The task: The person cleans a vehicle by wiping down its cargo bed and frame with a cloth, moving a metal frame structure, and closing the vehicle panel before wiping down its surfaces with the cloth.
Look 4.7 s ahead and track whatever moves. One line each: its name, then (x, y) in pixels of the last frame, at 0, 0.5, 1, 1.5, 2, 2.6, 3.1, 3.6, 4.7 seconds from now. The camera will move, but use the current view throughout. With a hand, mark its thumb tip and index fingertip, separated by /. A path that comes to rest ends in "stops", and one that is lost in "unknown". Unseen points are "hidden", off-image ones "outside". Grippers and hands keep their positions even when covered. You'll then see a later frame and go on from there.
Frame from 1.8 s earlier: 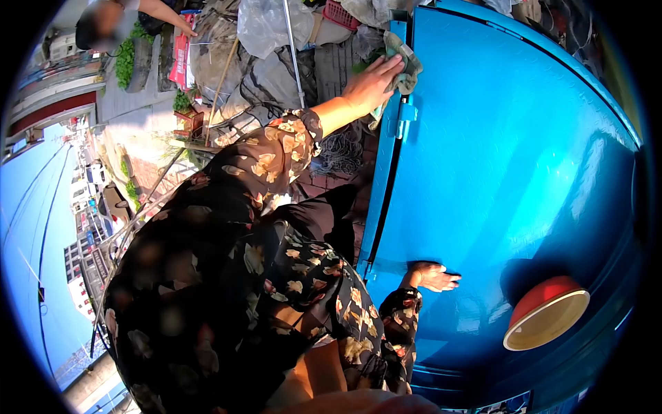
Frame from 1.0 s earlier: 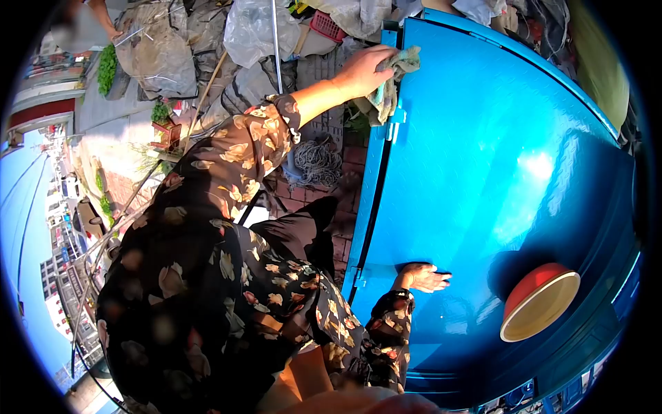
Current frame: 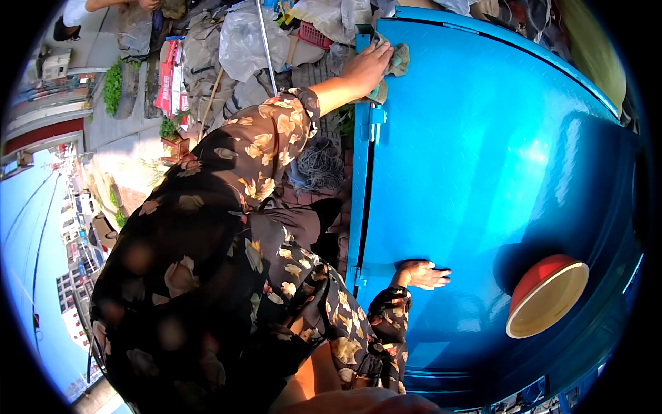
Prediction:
olive-green cleaning cloth: (389, 64) (380, 93) (399, 118) (399, 118) (399, 118) (404, 116) (411, 112) hidden (383, 154)
left hand: (384, 67)/(394, 43) (395, 104)/(410, 93) (383, 30)/(381, 16) (389, 32)/(384, 19) (389, 33)/(385, 19) (408, 124)/(429, 117) (413, 123)/(433, 122) unknown

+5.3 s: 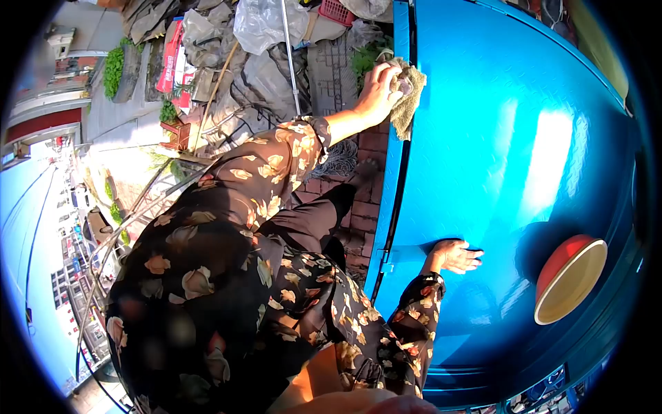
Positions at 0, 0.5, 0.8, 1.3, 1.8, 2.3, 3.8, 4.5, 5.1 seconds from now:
olive-green cleaning cloth: (404, 93) (412, 33) (404, 137) (404, 137) (386, 215) (437, 87) (509, 125) (497, 135) (428, 253)
left hand: (397, 85)/(398, 67) (398, 20)/(390, 9) (390, 147)/(390, 133) (411, 112)/(413, 96) (401, 236)/(411, 228) (430, 115)/(440, 101) (530, 144)/(541, 133) (509, 142)/(516, 132) (409, 271)/(428, 277)
right hand: (468, 244)/(482, 252) (470, 245)/(483, 255) (471, 239)/(485, 249) (452, 270)/(462, 268) (378, 293)/(387, 289) (369, 306)/(376, 302) (431, 288)/(435, 302) (435, 287)/(440, 299) (435, 286)/(439, 294)

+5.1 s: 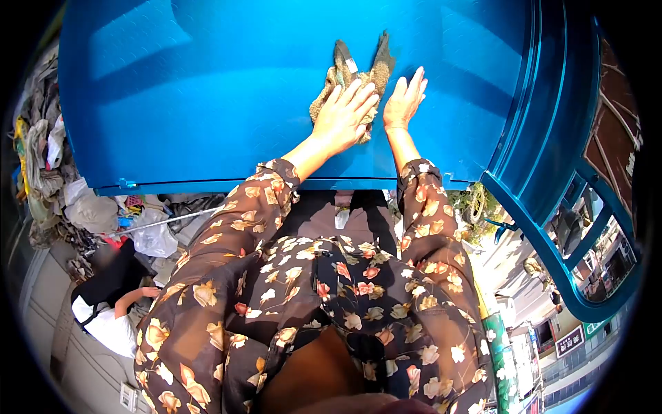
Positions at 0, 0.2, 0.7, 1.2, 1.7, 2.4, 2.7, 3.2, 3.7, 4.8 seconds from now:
olive-green cleaning cloth: (352, 85) (344, 119) (390, 103) (425, 92) (424, 127) (419, 105) (434, 86) (447, 167) (493, 89) (472, 131)
left hand: (364, 125)/(376, 95) (337, 144)/(359, 120) outside (440, 98)/(447, 78) (420, 154)/(432, 140) (423, 59)/(431, 63) (465, 91)/(465, 77) (457, 168)/(461, 156) (506, 105)/(504, 91) (479, 148)/(485, 140)
right hand: (402, 78)/(423, 68) (447, 135)/(477, 120) (564, 299)/(578, 345) (570, 323)/(578, 343) (568, 326)/(577, 339) (567, 323)/(580, 336) (567, 324)/(580, 333) (566, 325)/(580, 331) (565, 323)/(582, 332) (554, 346)/(560, 355)

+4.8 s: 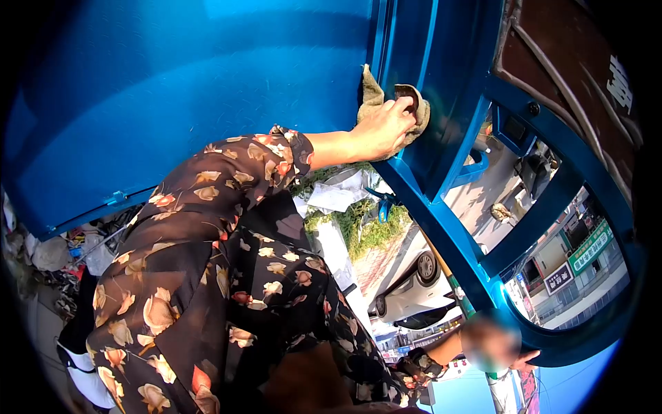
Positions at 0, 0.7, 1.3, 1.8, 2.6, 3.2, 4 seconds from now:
olive-green cleaning cloth: (398, 109) (432, 173) (390, 141) (403, 163) (398, 130) (398, 125) (368, 124)
left hand: (408, 128)/(416, 118) (421, 183)/(437, 178) (399, 153)/(398, 144) (420, 154)/(419, 151) (419, 138)/(414, 133) (394, 147)/(404, 141) (375, 126)/(381, 124)
right hand: (512, 340)/(520, 347) (523, 333)/(540, 354) (521, 334)/(536, 359) (520, 334)/(540, 350) (519, 334)/(541, 345) (521, 325)/(543, 334) (532, 294)/(556, 305)

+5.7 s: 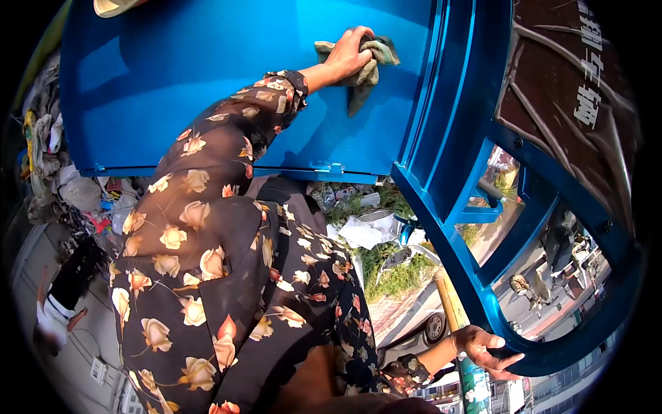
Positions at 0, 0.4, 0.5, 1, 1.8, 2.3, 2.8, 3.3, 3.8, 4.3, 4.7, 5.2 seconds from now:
olive-green cleaning cloth: (364, 64) outside outside (425, 33) (408, 157) (431, 120) (455, 85) (425, 142) (406, 174) (408, 156) (406, 192) (464, 250)
left hand: (367, 52)/(375, 39) outside outside (428, 9)/(434, 4) (415, 167)/(419, 153) (433, 141)/(436, 132) (455, 111)/(460, 102) (416, 153)/(430, 150) (412, 196)/(421, 192) (397, 168)/(406, 169) (401, 190)/(411, 194) (425, 299)/(451, 289)

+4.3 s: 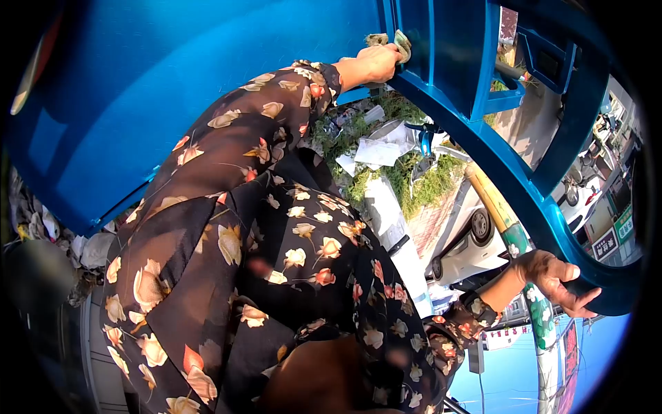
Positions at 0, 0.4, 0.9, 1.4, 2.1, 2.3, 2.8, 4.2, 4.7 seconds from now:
olive-green cleaning cloth: (393, 47) (407, 87) (503, 143) (447, 92) (450, 95) (534, 143) (634, 204) hidden hidden
left hand: (385, 64)/(396, 61) (400, 86)/(414, 87) (474, 214)/(501, 195) (430, 121)/(435, 109) (458, 140)/(458, 130) (516, 193)/(530, 183) (605, 209)/(614, 215) unknown
right hand: (581, 269)/(598, 282) (577, 268)/(598, 282) (582, 273)/(598, 284) (584, 274)/(597, 284) (586, 242)/(610, 247) (581, 251)/(612, 244) (574, 275)/(590, 253) (606, 225)/(612, 196) (610, 227)/(618, 203)

